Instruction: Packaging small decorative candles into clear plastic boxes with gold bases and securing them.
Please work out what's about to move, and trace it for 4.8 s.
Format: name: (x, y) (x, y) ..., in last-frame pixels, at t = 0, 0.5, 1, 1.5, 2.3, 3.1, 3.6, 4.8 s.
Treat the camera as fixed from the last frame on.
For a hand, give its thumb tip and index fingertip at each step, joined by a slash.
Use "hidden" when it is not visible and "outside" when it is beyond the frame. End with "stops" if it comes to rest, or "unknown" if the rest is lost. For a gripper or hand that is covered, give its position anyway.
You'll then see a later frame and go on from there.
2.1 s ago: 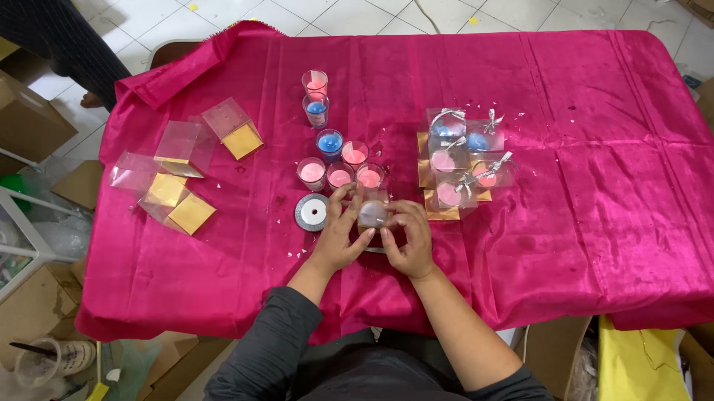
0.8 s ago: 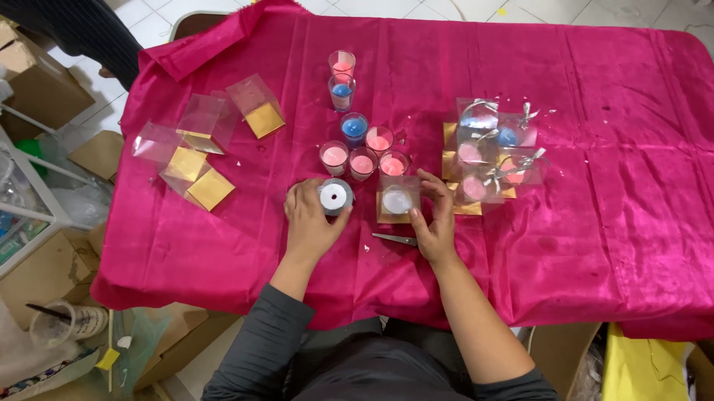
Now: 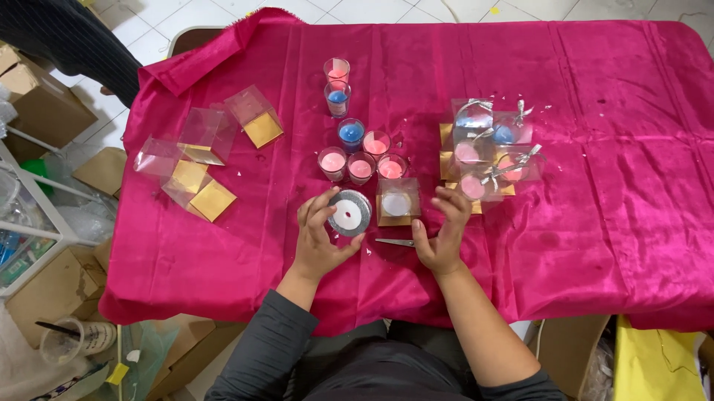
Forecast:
silver ribbon spool: (348, 213) (381, 233) (401, 223) (393, 225) (389, 231) (379, 237) (374, 241) (334, 221)
left hand: (365, 233)/(337, 211) (377, 253)/(378, 240) (380, 363)/(390, 346) (375, 326)/(375, 324) (398, 314)/(389, 300) (372, 232)/(381, 224) (373, 239)/(385, 239) (360, 231)/(317, 205)
right hand: (416, 220)/(432, 200) (389, 237)/(390, 223) (416, 224)/(415, 219) (406, 225)/(404, 215) (397, 234)/(399, 223) (400, 234)/(399, 232) (410, 240)/(407, 236) (374, 254)/(377, 249)

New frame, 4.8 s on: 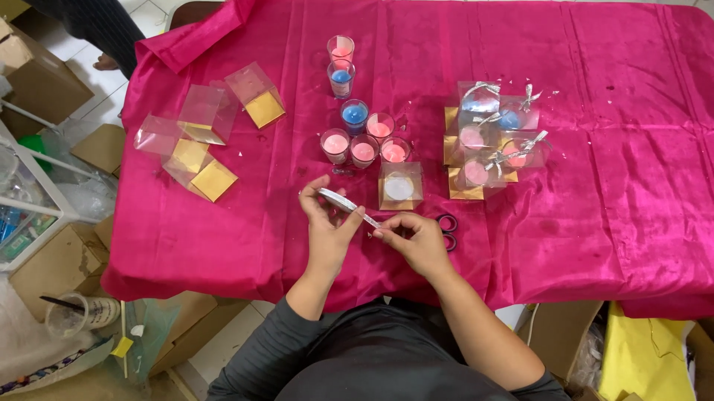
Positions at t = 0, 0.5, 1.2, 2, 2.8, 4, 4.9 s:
silver ribbon spool: (337, 200) (357, 205) (326, 202) (322, 199) hidden (357, 207) (327, 177)
black-handled scissors: (435, 231) (435, 231) (435, 231) (435, 231) (435, 231) (435, 231) (417, 229)
left hand: (363, 211)/(320, 184) (382, 223)/(347, 183) (337, 184)/(334, 172) (337, 203)/(342, 200) (362, 222)/(369, 223) (367, 222)/(341, 181) (340, 183)/(314, 154)
right hand: (376, 234)/(380, 229) (377, 233)/(378, 219) (402, 230)/(400, 224) (447, 232)/(442, 226) (372, 231)/(375, 219) (373, 225)/(377, 218) (445, 239)/(440, 225)

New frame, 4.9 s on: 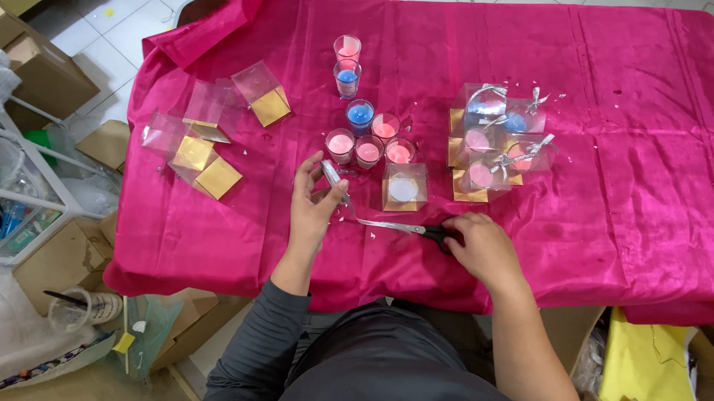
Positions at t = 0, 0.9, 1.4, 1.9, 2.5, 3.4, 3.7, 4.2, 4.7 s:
silver ribbon spool: (332, 176) (338, 178) (353, 194) (362, 196) (366, 198) (371, 202) (367, 199) (367, 205) (371, 206)
black-handled scissors: (424, 231) (435, 250) (415, 238) (410, 242) (414, 247) stops
left hand: (346, 183)/(320, 153) (349, 186)/(330, 157) (358, 191)/(355, 173) (370, 215)/(362, 176) (371, 223)/(363, 173) (378, 230)/(367, 170) (370, 220)/(360, 169) (364, 218)/(360, 170) (371, 230)/(364, 173)
right hand: (450, 240)/(445, 226) (462, 267)/(450, 248) (420, 270)/(415, 239) (419, 269)/(410, 244) (430, 273)/(412, 248) stops

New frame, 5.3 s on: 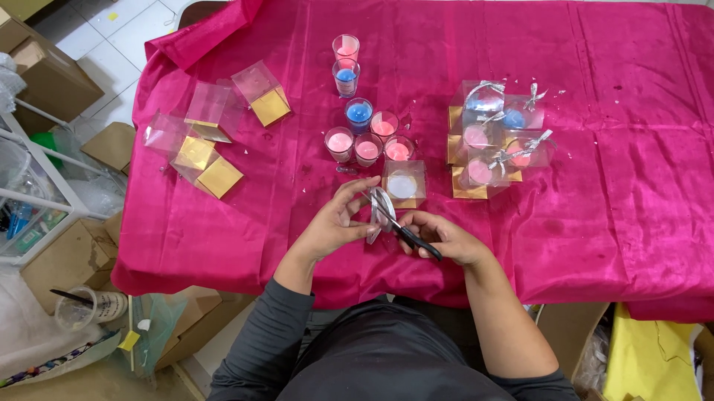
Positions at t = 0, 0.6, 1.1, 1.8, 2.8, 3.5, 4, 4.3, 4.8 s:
silver ribbon spool: (382, 208) (366, 217) stops
black-handled scissors: (400, 228) (370, 208) (362, 223) (359, 236) (357, 217) (390, 191) (395, 185) (395, 192) (401, 226)
left hand: (377, 231)/(374, 182) (362, 209)/(351, 174) (346, 196)/(344, 184) (316, 184)/(318, 173) (303, 206)/(302, 187) (360, 228)/(361, 193) (366, 198)/(365, 172) (363, 198)/(355, 178) (366, 216)/(366, 185)
right hand: (418, 255)/(399, 231) (372, 235)/(378, 203) (369, 260)/(377, 214) (370, 272)/(372, 228) (361, 241)/(378, 209) (363, 212)/(377, 195) (367, 206)/(382, 189) (370, 222)/(381, 203) (398, 264)/(404, 248)

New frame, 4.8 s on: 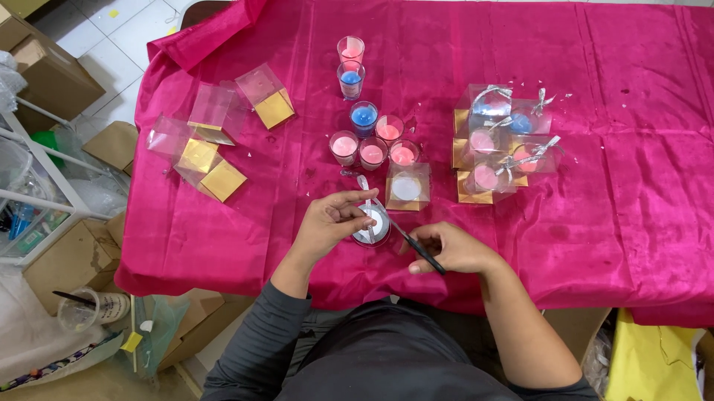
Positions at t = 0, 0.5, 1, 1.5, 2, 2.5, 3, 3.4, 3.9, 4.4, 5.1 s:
black-handled scissors: (408, 239) (406, 239) (407, 239) (407, 238) (410, 237) (441, 231) (450, 230) (449, 224) stops
cut piece of silver ribbon: hidden hidden hidden hidden (363, 211) (338, 198) (383, 215) (397, 220) (429, 205) (419, 185) (408, 214)
left hand: (371, 224)/(371, 193) (372, 226)/(373, 196) (372, 229)/(373, 198) (372, 230)/(373, 199) (365, 225)/(356, 176) (333, 192)/(314, 152) (381, 211)/(364, 185) (399, 220)/(381, 187) (414, 234)/(408, 195) (379, 229)/(382, 212) (392, 183)/(401, 175)
right hand: (403, 272)/(409, 256) (401, 273)/(399, 254) (402, 273)/(400, 253) (402, 271)/(398, 251) (408, 271)/(408, 251) (464, 254)/(465, 228) (464, 259)/(470, 240) (428, 226)/(422, 219) (452, 167)/(447, 171) (472, 154)/(478, 151) (416, 190)/(434, 196)

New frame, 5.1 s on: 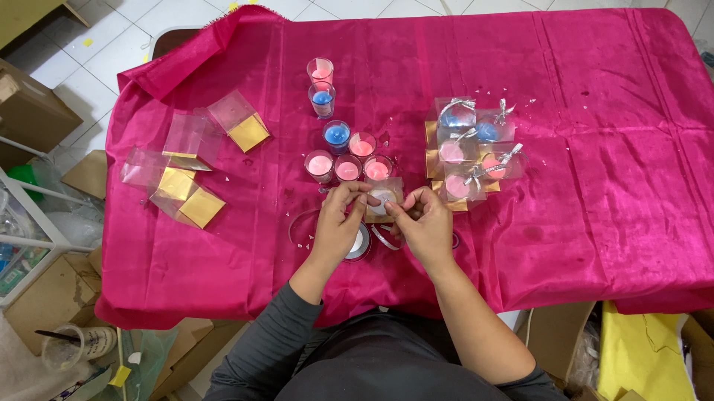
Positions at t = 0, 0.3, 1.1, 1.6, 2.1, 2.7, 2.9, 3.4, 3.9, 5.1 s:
cut piece of silver ribbon: (382, 227) (383, 228) (386, 228) (385, 209) (387, 201) (387, 208) stops
left hand: (364, 199)/(372, 191) (374, 196)/(378, 193) (378, 202)/(379, 197) (372, 184)/(385, 162) (374, 186)/(378, 176) (373, 171)/(376, 164) (374, 172)/(377, 165) (373, 159)/(384, 161) (383, 172)/(386, 164) (382, 179)/(384, 167)
right hand: (388, 203)/(406, 208) (389, 203)/(407, 209) (388, 209)/(406, 209) (396, 189)/(397, 189) (396, 184)/(397, 187) (386, 189)/(384, 191) (385, 186)/(383, 189) (383, 185)/(383, 188) (385, 187)/(382, 186) (381, 179)/(380, 179)

